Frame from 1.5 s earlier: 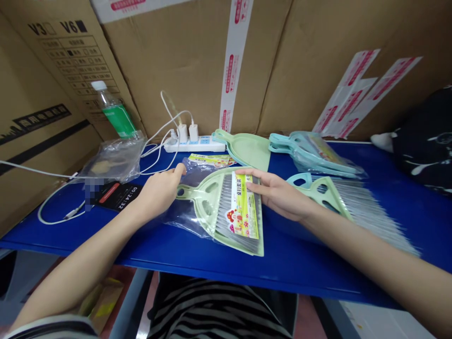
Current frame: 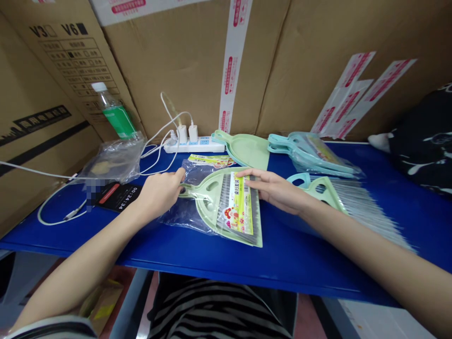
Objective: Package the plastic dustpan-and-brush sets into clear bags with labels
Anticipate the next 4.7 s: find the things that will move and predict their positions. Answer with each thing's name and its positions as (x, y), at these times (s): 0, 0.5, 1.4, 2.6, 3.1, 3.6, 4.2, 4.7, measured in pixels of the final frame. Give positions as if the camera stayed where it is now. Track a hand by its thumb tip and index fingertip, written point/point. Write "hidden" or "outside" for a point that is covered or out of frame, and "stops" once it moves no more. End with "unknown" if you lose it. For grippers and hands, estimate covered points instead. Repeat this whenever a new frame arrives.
green dustpan-and-brush set with label: (225, 202) (214, 200) (203, 198) (213, 206) stops
clear plastic bag: (201, 199) (204, 200) (206, 201) (216, 213) stops
left hand: (177, 187)/(178, 181) (166, 181)/(170, 177) (156, 179)/(166, 174) (148, 178)/(159, 178) (148, 185)/(158, 186) (140, 175)/(146, 175) (130, 182)/(135, 181) (122, 183)/(130, 185)
right hand: (241, 182)/(235, 178) (242, 187)/(237, 180) (235, 196)/(232, 191) (257, 197)/(254, 194) (260, 196)/(254, 196) (258, 194)/(253, 197) (254, 194)/(253, 197) (254, 194)/(252, 198)

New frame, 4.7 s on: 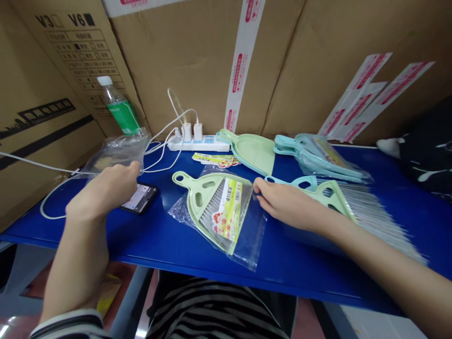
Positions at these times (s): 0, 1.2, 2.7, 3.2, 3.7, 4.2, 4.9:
green dustpan-and-brush set with label: (218, 205) (218, 205) (220, 207) (220, 207) (220, 208) (221, 209) (221, 214)
clear plastic bag: (220, 214) (220, 214) (223, 216) (224, 216) (224, 218) (224, 218) (228, 224)
left hand: (126, 179)/(134, 181) (131, 180)/(137, 181) (149, 181)/(157, 179) (147, 180)/(156, 180) (148, 179)/(156, 179) (147, 182)/(156, 180) (148, 178)/(156, 180)
right hand: (259, 195)/(257, 199) (259, 195)/(258, 200) (266, 197)/(260, 198) (269, 194)/(260, 193) (269, 193)/(262, 190) (267, 194)/(258, 190) (265, 204)/(273, 213)

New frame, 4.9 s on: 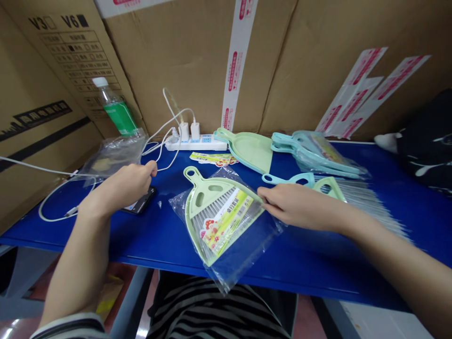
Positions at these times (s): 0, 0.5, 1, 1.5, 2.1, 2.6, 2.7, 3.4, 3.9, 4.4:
green dustpan-and-brush set with label: (219, 213) (219, 213) (219, 212) (218, 213) (225, 190) stops
clear plastic bag: (225, 223) (226, 224) (226, 224) (225, 224) (225, 199) stops
left hand: (145, 178)/(153, 180) (144, 182)/(153, 183) (163, 181)/(167, 188) (175, 191)/(180, 194) (191, 202)/(191, 203) (202, 205)/(204, 203) (201, 203)/(203, 203) (203, 209)/(206, 202) (200, 204)/(208, 202) (203, 208)/(207, 208)
right hand: (262, 202)/(270, 211) (261, 205)/(264, 207) (266, 204)/(240, 186) (257, 206)/(243, 200) (260, 199)/(257, 196) (249, 199)/(240, 196) (252, 200)/(238, 200) (246, 204)/(236, 205) stops

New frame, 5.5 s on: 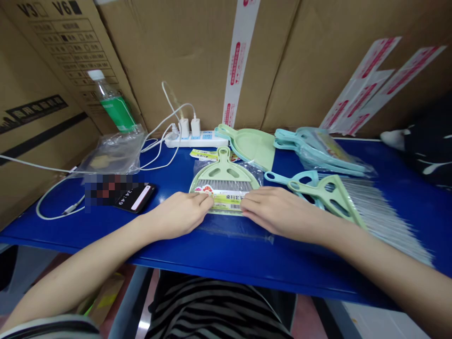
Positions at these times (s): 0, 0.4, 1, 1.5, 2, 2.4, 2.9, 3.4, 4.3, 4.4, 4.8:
left hand: (204, 211)/(203, 212) (214, 229)/(206, 215) (207, 230)/(203, 225) (202, 218)/(201, 218) (202, 200)/(201, 204) (205, 196)/(200, 201) (206, 199)/(201, 205) (206, 200)/(202, 205) (207, 203)/(221, 202) (206, 205)/(223, 203) (204, 205)/(219, 204)
right hand: (241, 211)/(246, 218) (242, 211)/(249, 219) (243, 207)/(248, 214) (250, 206)/(256, 209) (249, 207)/(256, 210) (251, 201)/(255, 209) (256, 203)/(264, 214) (248, 205)/(257, 209) (256, 202)/(251, 203) (258, 203)/(251, 202) (259, 201)/(255, 203)

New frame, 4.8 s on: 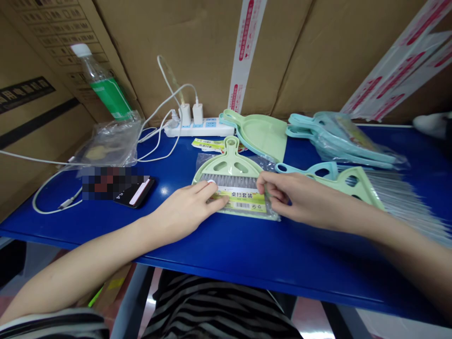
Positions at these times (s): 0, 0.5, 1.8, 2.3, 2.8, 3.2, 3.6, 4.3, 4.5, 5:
left hand: (207, 201)/(224, 199) (208, 202)/(229, 198) (194, 194)/(191, 199) (195, 189)/(194, 186) (190, 190)/(195, 188) (191, 190)/(191, 191) (211, 205)/(225, 200) (193, 197)/(201, 203) (190, 192)/(189, 199) (195, 193)/(189, 196)
right hand: (270, 196)/(265, 199) (249, 205)/(236, 204) (270, 197)/(272, 207) (269, 194)/(265, 192) (271, 199)/(270, 196) (272, 197)/(273, 199) (258, 191)/(260, 196) (267, 210)/(271, 218) (261, 204)/(280, 212) (269, 189)/(260, 178)

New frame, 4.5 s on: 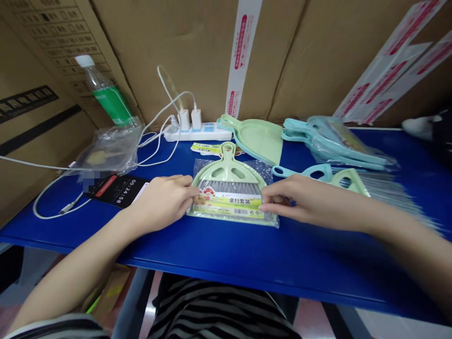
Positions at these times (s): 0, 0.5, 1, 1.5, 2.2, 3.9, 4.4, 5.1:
green dustpan-and-brush set with label: (230, 189) (229, 187) (232, 181) (241, 194) (233, 186) (343, 124) (343, 124) (348, 123)
clear plastic bag: (231, 191) (231, 189) (235, 184) (244, 199) (238, 191) (352, 127) (352, 126) (357, 124)
left hand: (189, 195)/(188, 202) (194, 196)/(189, 199) (194, 211)/(201, 213) (218, 228)/(236, 231) (224, 225)/(240, 221) (216, 217)/(223, 214) stops
right hand: (258, 206)/(277, 214) (266, 191)/(257, 181) (264, 172)/(255, 157) (265, 165)/(253, 154) (245, 199)/(240, 166) (331, 125)/(327, 124) (329, 132)/(319, 120) (332, 133)/(312, 122)

